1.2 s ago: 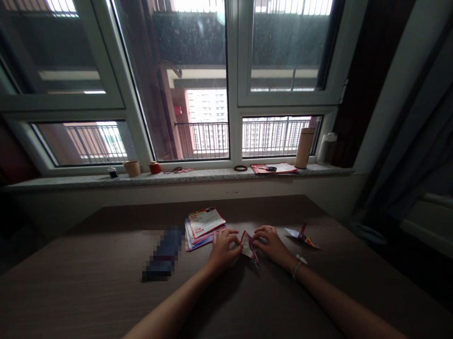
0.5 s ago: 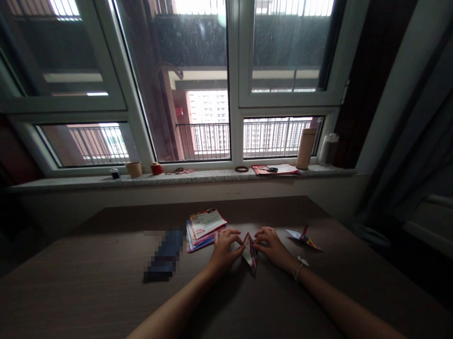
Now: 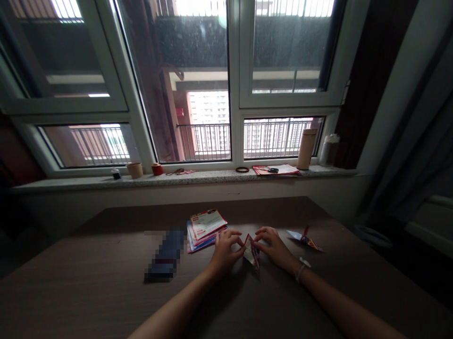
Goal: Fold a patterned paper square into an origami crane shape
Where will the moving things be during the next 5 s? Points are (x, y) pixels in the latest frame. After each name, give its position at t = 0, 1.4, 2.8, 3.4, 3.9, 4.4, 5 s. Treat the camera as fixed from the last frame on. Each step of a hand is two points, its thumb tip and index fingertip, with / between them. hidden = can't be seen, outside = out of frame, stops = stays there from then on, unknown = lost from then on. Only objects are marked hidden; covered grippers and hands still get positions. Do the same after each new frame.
partly folded patterned origami paper: (251, 251) (253, 257) (253, 261) (252, 260) (249, 255) stops

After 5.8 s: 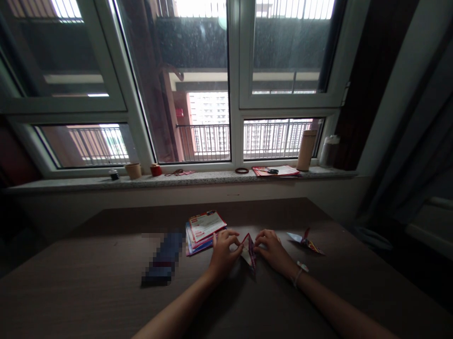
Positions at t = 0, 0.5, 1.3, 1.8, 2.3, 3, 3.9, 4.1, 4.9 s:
right hand: (254, 247)/(254, 249) (254, 248)/(253, 250) (254, 250)/(253, 249) (254, 254)/(251, 252) (250, 270)/(250, 251) (257, 246)/(257, 249) (258, 244)/(256, 247) (258, 243)/(256, 248) (255, 248)/(253, 252)

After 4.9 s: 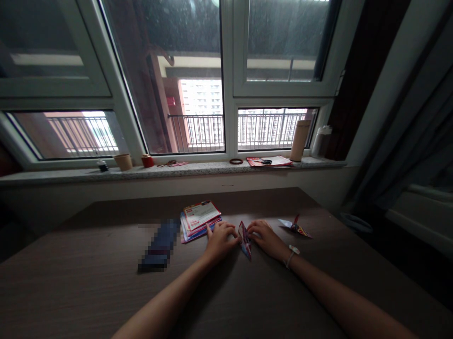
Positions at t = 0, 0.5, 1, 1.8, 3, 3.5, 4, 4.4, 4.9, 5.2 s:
right hand: (248, 234)/(246, 238) (248, 235)/(246, 237) (247, 235)/(247, 237) (247, 235)/(247, 237) (238, 242)/(245, 234) (240, 248)/(247, 235) (243, 256)/(247, 237) (246, 264)/(245, 236) (246, 239)/(247, 236) (246, 241)/(247, 237)

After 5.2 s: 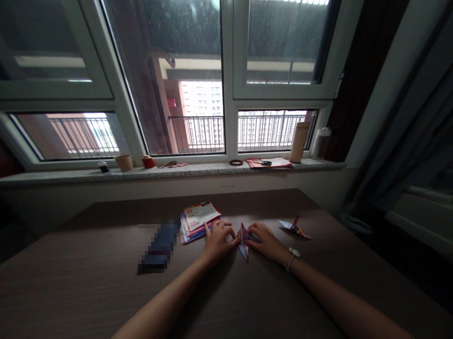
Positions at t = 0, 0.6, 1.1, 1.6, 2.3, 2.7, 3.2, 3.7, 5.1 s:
partly folded patterned origami paper: (243, 242) (243, 242) (243, 242) (243, 242) (243, 243) (243, 245) (244, 247) (244, 248) (245, 256)
left hand: (238, 241)/(235, 239) (238, 243)/(236, 245) (242, 252)/(238, 248) (246, 262)/(239, 248) (235, 239)/(235, 237) (237, 238)/(237, 240) (239, 239)/(238, 240) (238, 238)/(237, 240) (242, 240)/(240, 244)
right hand: (246, 242)/(246, 238) (246, 242)/(247, 237) (246, 242)/(246, 237) (246, 242)/(246, 237) (245, 242)/(246, 237) (245, 239)/(246, 240) (245, 241)/(245, 242) (244, 242)/(246, 243) (247, 231)/(246, 235)

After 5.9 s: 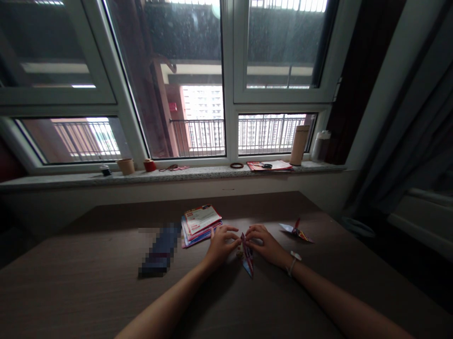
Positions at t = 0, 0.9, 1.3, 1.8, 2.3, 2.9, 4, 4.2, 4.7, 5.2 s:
left hand: (241, 240)/(241, 243) (241, 239)/(242, 240) (240, 240)/(240, 241) (239, 239)/(239, 240) (238, 237)/(238, 240) (236, 233)/(238, 236) (239, 249)/(240, 247) (238, 251)/(241, 246) (240, 249)/(239, 248) (242, 246)/(242, 242)

